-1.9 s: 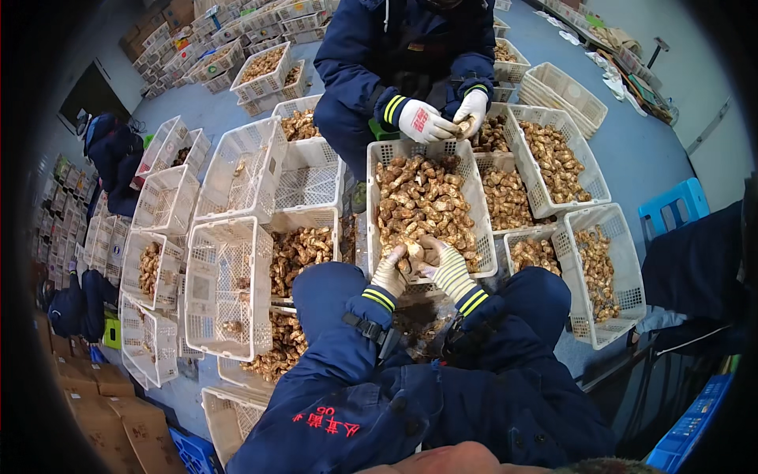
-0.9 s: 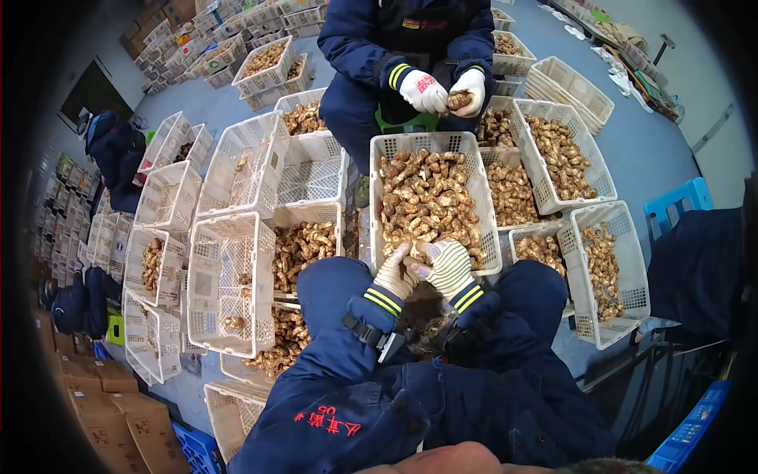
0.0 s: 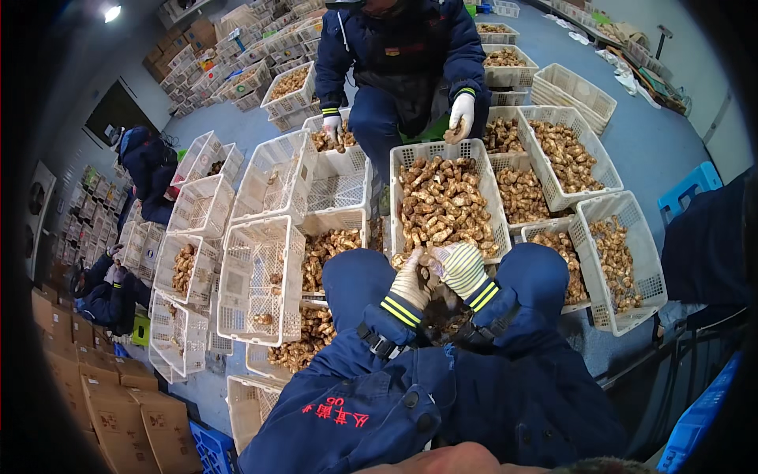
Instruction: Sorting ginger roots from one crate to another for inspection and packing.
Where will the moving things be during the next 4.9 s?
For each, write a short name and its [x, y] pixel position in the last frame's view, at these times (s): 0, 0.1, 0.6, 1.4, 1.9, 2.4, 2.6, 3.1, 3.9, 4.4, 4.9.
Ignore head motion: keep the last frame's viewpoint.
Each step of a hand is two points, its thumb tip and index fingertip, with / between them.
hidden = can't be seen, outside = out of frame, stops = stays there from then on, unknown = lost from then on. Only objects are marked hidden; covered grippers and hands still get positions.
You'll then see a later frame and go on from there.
handful of tan ginger roots: [417, 262] [419, 260] [427, 262] [421, 264] [434, 273] [437, 274] [434, 274] [418, 265] [430, 266] stops
left hand: [420, 243]/[426, 254] [422, 244]/[428, 251] [425, 247]/[433, 249] [416, 245]/[425, 248] [431, 253]/[437, 260] [433, 251]/[442, 263] [431, 254]/[439, 258] [412, 247]/[417, 249] [433, 257]/[431, 251] [421, 253]/[424, 250] [429, 263]/[429, 252]
right hand: [428, 257]/[435, 249] [429, 257]/[435, 249] [446, 251]/[446, 248] [433, 278]/[440, 250] [434, 275]/[441, 244] [443, 268]/[444, 243] [441, 267]/[436, 247] [441, 281]/[435, 263] [445, 262]/[453, 258] [443, 261]/[443, 264] [446, 253]/[434, 275]

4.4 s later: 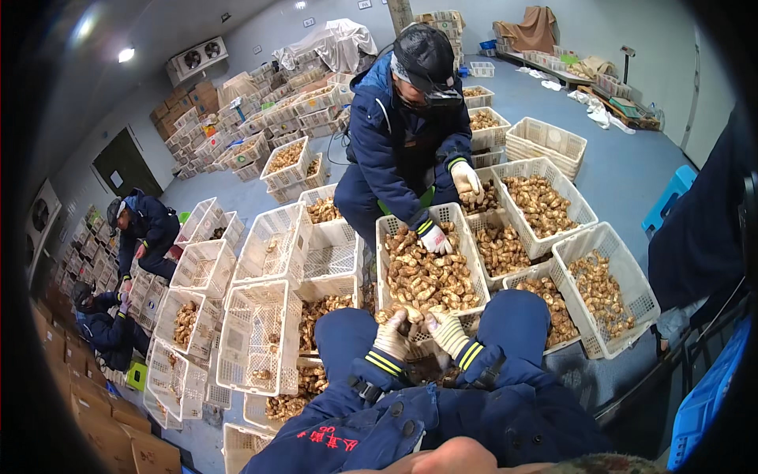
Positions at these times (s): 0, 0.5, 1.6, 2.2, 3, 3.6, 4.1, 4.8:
handful of tan ginger roots: [410, 318] [412, 317] [412, 326] [400, 319] [432, 314] hidden hidden hidden
left hand: [402, 308]/[406, 305] [411, 316]/[410, 307] [404, 314]/[409, 313] [372, 300]/[405, 295] [413, 305]/[427, 304] [408, 308]/[413, 310] [409, 310]/[415, 310] [394, 304]/[398, 307]
right hand: [424, 314]/[425, 318] [426, 308]/[418, 328] [426, 318]/[427, 300] [435, 313]/[441, 290] [422, 325]/[432, 299] [470, 268]/[471, 263] [467, 282]/[466, 276] [441, 317]/[440, 303]

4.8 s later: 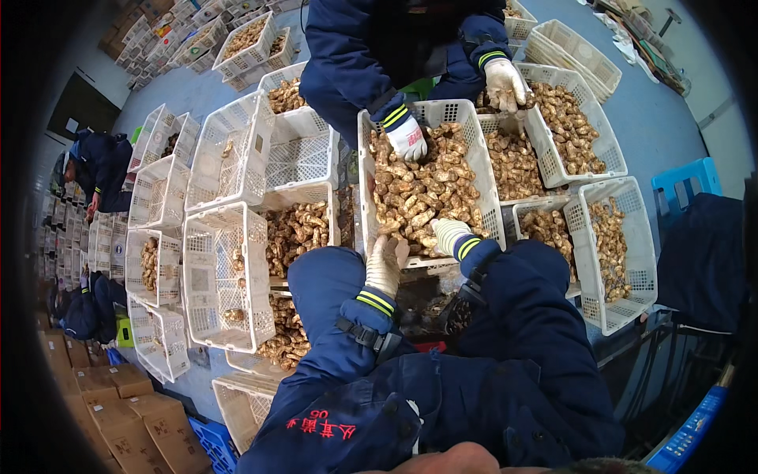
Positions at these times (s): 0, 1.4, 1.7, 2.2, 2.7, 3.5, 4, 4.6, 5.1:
small tan ginger root: hidden [394, 260] [389, 260] [400, 259] [402, 248] [394, 244] [407, 262] stops
small tan ginger root: hidden hidden [422, 220] [428, 211] [426, 243] [441, 232] [433, 242] stops
left hand: [380, 233]/[384, 230] [391, 239]/[395, 230] [384, 237]/[382, 238] [397, 234]/[408, 224] [419, 249]/[407, 222] [411, 240]/[394, 219] [415, 246]/[414, 232] [411, 246]/[415, 238] [411, 238]/[414, 232]
right hand: [435, 245]/[435, 225] [429, 216]/[432, 204] [428, 227]/[424, 224] [422, 206]/[423, 191] [414, 246]/[413, 227] [433, 232]/[431, 209] [431, 238]/[428, 221] [426, 236]/[435, 230] [427, 237]/[433, 225]

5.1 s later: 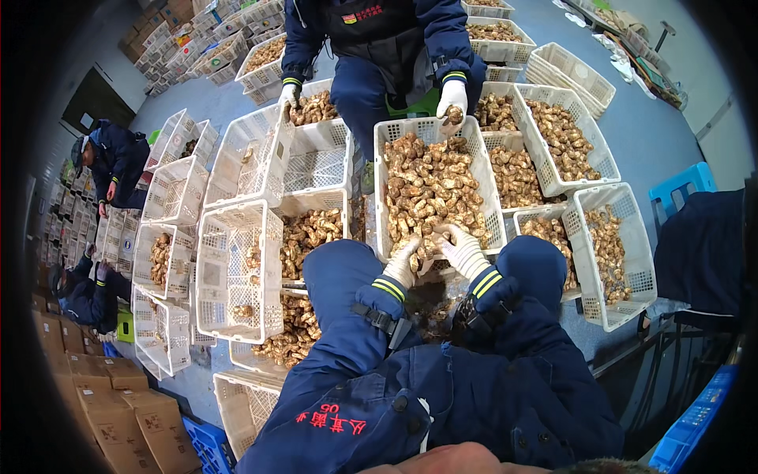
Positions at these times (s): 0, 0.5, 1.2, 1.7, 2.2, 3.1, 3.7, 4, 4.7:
small tan ginger root: [415, 258] [414, 254] [393, 253] [403, 256] [406, 258] [401, 251] [405, 243] [407, 247] hidden
thick pale ginger root: hidden hidden hidden hidden hidden [421, 227] [387, 205] [390, 210] hidden
left hand: [420, 235]/[423, 232] [406, 231]/[410, 233] [389, 230]/[381, 226] [403, 233]/[402, 230] [407, 235]/[407, 236] [393, 225]/[401, 218] [388, 220]/[396, 214] [380, 221]/[383, 209] [409, 223]/[414, 222]
right hand: [435, 235]/[440, 226] [437, 224]/[450, 215] [460, 217]/[464, 211] [456, 224]/[456, 216] [454, 233]/[457, 225] [427, 234]/[433, 217] [388, 218]/[394, 197] [379, 208]/[379, 181] [465, 235]/[476, 223]

